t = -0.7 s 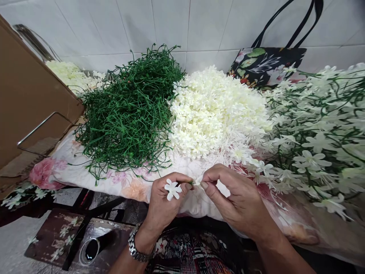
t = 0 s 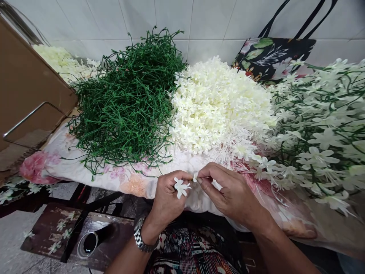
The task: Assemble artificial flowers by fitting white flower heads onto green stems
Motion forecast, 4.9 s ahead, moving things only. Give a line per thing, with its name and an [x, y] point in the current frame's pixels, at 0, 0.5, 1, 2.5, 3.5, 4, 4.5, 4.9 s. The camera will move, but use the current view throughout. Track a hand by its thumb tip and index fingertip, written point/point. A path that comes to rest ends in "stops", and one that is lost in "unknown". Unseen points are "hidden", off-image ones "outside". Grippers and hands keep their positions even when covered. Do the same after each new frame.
green stem with white flower: [181, 187] [183, 183] [177, 185] [187, 202] hidden hidden hidden hidden
left hand: [189, 184]/[195, 189] [188, 183]/[192, 187] [187, 185]/[190, 187] [185, 192]/[195, 193] [188, 185]/[201, 166] [184, 176]/[195, 172] [182, 177]/[195, 174] [180, 178]/[193, 174]
right hand: [204, 177]/[201, 185] [201, 176]/[198, 182] [202, 183]/[200, 175] [203, 186]/[200, 189] [309, 156]/[304, 165] unknown

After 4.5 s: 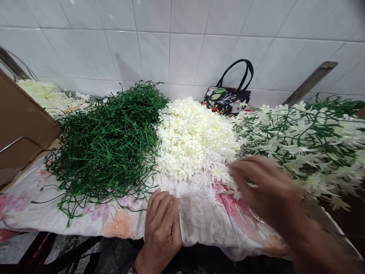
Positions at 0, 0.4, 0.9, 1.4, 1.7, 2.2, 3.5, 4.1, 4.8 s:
white flower head: hidden hidden [187, 216] [177, 208] [176, 208] [180, 213] [185, 218] [191, 210] [193, 207]
left hand: [171, 208]/[183, 204] [170, 210]/[181, 204] [182, 215]/[188, 221] [173, 202]/[172, 209] [173, 199]/[170, 209] [178, 203]/[176, 215] [183, 214]/[185, 223] [162, 198]/[169, 199] [151, 186]/[159, 185]

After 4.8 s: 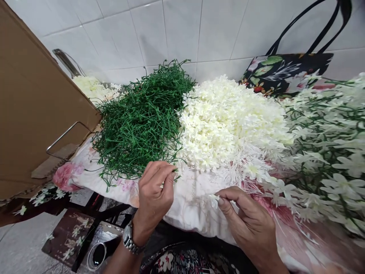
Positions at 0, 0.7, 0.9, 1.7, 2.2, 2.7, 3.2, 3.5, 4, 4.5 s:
white flower head: [214, 200] [209, 202] [209, 201] [196, 207] [185, 202] [174, 175] [184, 210] [189, 208] [194, 205] [189, 201]
green branched stem: [175, 173] [151, 165] [144, 154] [157, 170] [174, 184] [161, 203] [176, 208] [184, 206] [191, 204] [187, 203]
left hand: [170, 172]/[179, 171] [153, 160]/[156, 159] [149, 152]/[151, 151] [158, 168]/[156, 169] [173, 188]/[177, 193] [160, 196]/[164, 198] [178, 203]/[186, 211] [182, 205]/[191, 215] [187, 202]/[194, 215] [185, 198]/[184, 214]
right hand: [221, 197]/[218, 201] [215, 201]/[213, 204] [215, 202]/[213, 204] [204, 203]/[201, 210] [193, 200]/[187, 207] [180, 174]/[177, 180] [191, 205]/[188, 214] [195, 206]/[192, 214] [199, 202]/[197, 208] [194, 198]/[192, 205]

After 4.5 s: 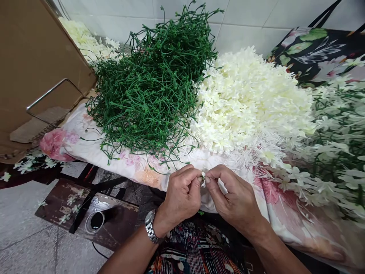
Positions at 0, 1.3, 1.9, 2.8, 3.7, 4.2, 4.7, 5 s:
white flower head: [204, 179] [209, 181] [199, 175] [192, 181] [182, 159] [198, 166] [197, 160] [184, 156]
green branched stem: [201, 180] [206, 180] [195, 196] [201, 182] [181, 168] [194, 174] [194, 168] [182, 163]
white flower head: hidden hidden hidden hidden [218, 152] [219, 180] [217, 168] [204, 154]
left hand: [197, 176]/[197, 191] [201, 178]/[205, 195] [201, 175]/[200, 179] [208, 179]/[213, 187] [204, 163]/[200, 159] [214, 173]/[208, 173] [211, 165]/[203, 169] [204, 160]/[194, 163]
right hand: [210, 177]/[207, 183] [218, 180]/[210, 186] [240, 210]/[235, 194] [241, 157]/[232, 157] [223, 151]/[220, 155] [244, 179]/[234, 180] [226, 174]/[223, 164] [233, 154]/[226, 150]

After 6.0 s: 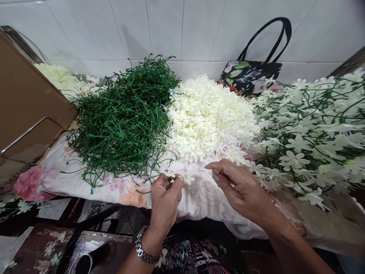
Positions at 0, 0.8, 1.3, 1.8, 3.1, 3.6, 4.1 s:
white flower head: [168, 173] [182, 182] [182, 188] [177, 182] [176, 193] [180, 199] [184, 192]
green branched stem: [169, 182] [178, 192] [178, 196] [180, 188] [183, 195] [185, 196] [179, 196]
white flower head: [186, 177] [195, 184] [196, 187] [200, 191] [195, 190] [196, 194] [194, 187]
left hand: [184, 176]/[175, 181] [196, 185]/[188, 191] [195, 189]/[192, 190] [198, 188]/[190, 193] [187, 191]/[191, 194] [187, 195]/[195, 196] [184, 195]/[193, 194]
right hand: [215, 174]/[209, 176] [202, 182]/[200, 185] [204, 186]/[201, 189] [206, 189]/[205, 192] [202, 190]/[200, 195] [205, 192]/[200, 199] [202, 186]/[199, 192]

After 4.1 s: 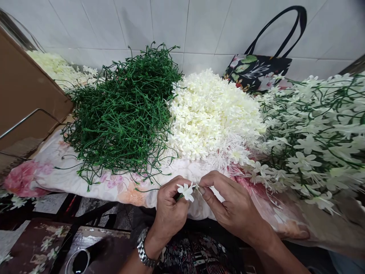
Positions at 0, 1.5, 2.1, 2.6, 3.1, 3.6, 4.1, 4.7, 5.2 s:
white flower head: [186, 192] [181, 191] [185, 192] [184, 190] [180, 187] [183, 191] [182, 188] [177, 189] [180, 186]
green branched stem: [181, 196] [175, 194] [178, 196] [179, 193] [175, 191] [177, 194] [175, 193] [178, 192] [176, 191]
left hand: [185, 195]/[195, 195] [185, 196]/[188, 192] stops
right hand: [205, 187]/[202, 193] [204, 192]/[200, 189] [199, 188]/[195, 193] [196, 186]/[192, 191] [197, 187]/[192, 191] [201, 191]/[195, 197] [200, 189]/[193, 195] [202, 190]/[196, 194] [199, 186]/[194, 192]

